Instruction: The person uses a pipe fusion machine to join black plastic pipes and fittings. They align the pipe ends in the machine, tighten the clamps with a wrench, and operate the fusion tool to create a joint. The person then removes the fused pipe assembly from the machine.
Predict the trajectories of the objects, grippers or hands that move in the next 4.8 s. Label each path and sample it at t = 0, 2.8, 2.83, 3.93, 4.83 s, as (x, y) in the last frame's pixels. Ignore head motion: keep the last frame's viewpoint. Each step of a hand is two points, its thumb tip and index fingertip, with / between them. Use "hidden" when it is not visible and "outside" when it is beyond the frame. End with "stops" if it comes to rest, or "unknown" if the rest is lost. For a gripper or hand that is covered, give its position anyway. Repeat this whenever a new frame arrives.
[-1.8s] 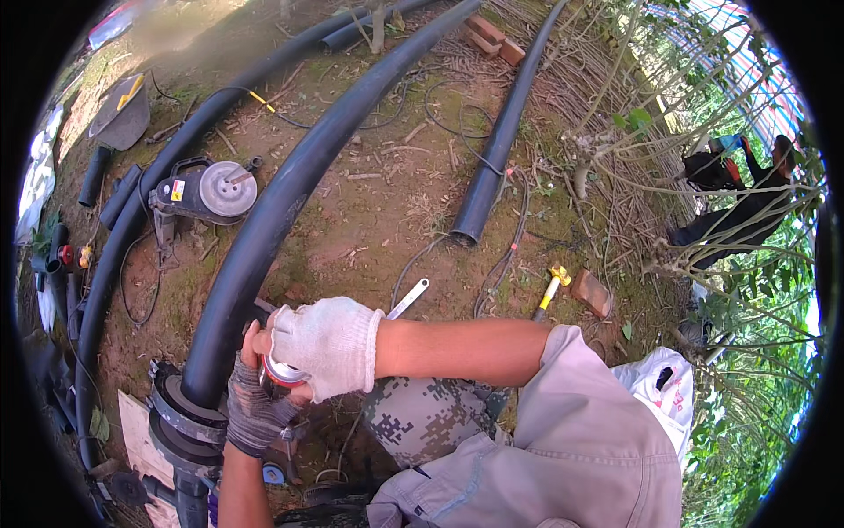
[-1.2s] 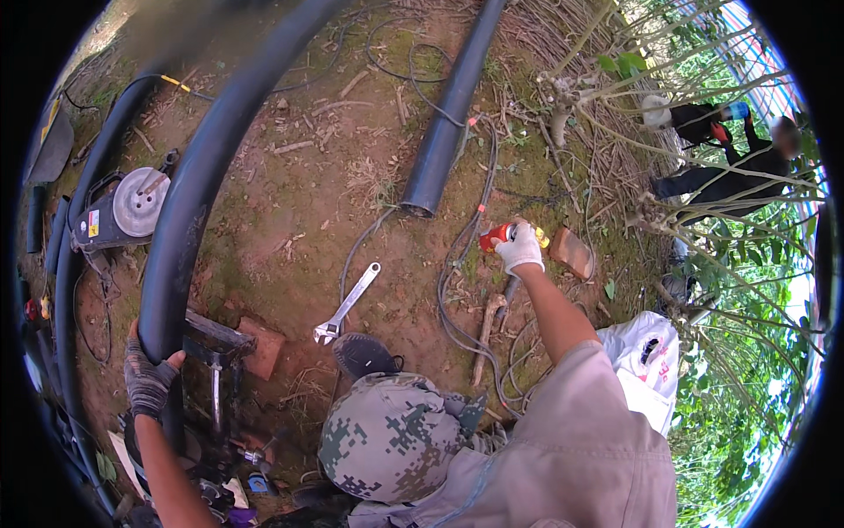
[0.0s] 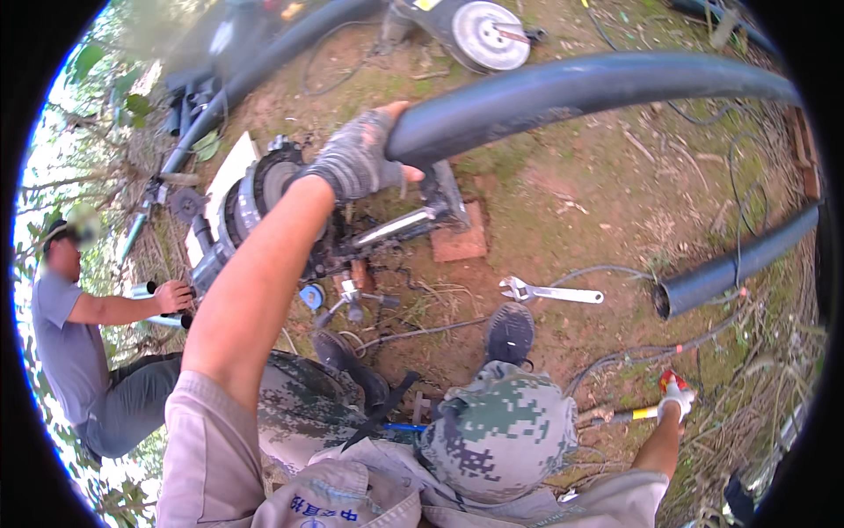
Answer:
red drink can: (671, 383) hidden hidden (646, 460) (646, 460)
left hand: (413, 177)/(405, 105) (297, 206)/(290, 178) stops
right hand: (673, 378)/(694, 391) (322, 364)/(314, 339) (326, 364)/(320, 339) (337, 336)/(334, 315) (335, 339)/(333, 316)

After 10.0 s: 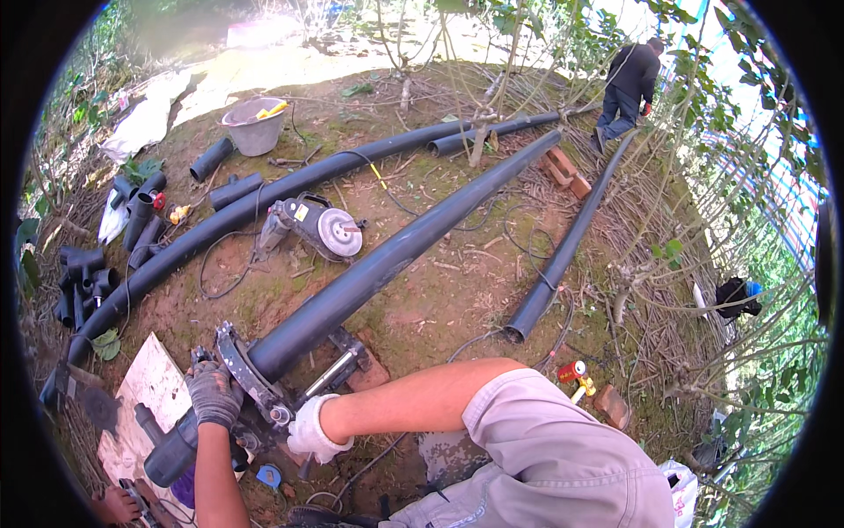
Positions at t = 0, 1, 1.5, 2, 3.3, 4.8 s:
left hand: (237, 387)/(223, 368) (237, 386)/(223, 368) (237, 386)/(223, 368) (236, 385)/(223, 370) (206, 384)/(202, 374) (247, 395)/(220, 357)
right hand: (326, 460)/(312, 447) (325, 458)/(313, 447) (325, 459)/(312, 446) (326, 459)/(314, 447) (393, 383)/(390, 368) (403, 309)/(424, 316)

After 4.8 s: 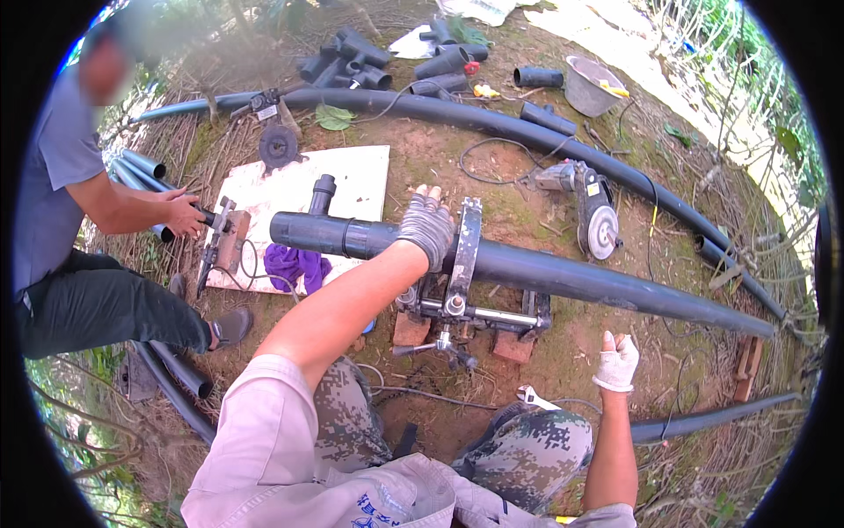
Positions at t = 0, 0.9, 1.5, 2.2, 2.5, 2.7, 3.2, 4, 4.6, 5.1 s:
left hand: (435, 262)/(445, 217) (444, 237)/(444, 231) (442, 249)/(444, 228) (437, 249)/(437, 227) (444, 249)/(444, 228) (453, 246)/(446, 239) (457, 242)/(454, 236) (451, 246)/(456, 230) (422, 374)/(416, 356) (424, 377)/(422, 354)
right hand: (605, 336)/(610, 356) (438, 371)/(445, 358) (439, 364)/(444, 350) (441, 363)/(445, 350) (442, 364)/(448, 350) (452, 362)/(461, 351) (467, 354)/(481, 343) (478, 353)/(493, 344) (488, 360)/(502, 355) (549, 400)/(557, 396)

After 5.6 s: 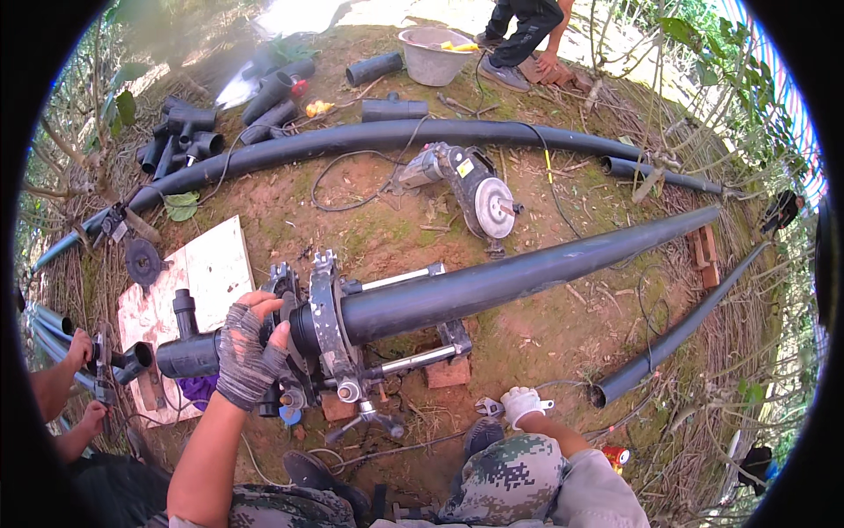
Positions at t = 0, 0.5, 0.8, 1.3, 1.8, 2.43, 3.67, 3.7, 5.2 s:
silver adjustable wrench: (513, 407) (477, 394) (432, 358) (341, 397) (345, 388) (337, 387) (338, 392) (337, 392) (338, 401)
left hand: (289, 333)/(282, 309) (300, 334)/(295, 309) (318, 352)/(301, 291) (306, 296)/(301, 277) (306, 299)/(304, 279) (308, 308)/(303, 284) (309, 319)/(305, 282) stops
right hand: (508, 413)/(508, 402) (478, 406)/(485, 398) (440, 378)/(433, 354) (339, 412)/(348, 389) (340, 402)/(355, 387) (333, 402)/(347, 382) (335, 410)/(348, 389) (335, 410)/(348, 389) (342, 423)/(348, 392)

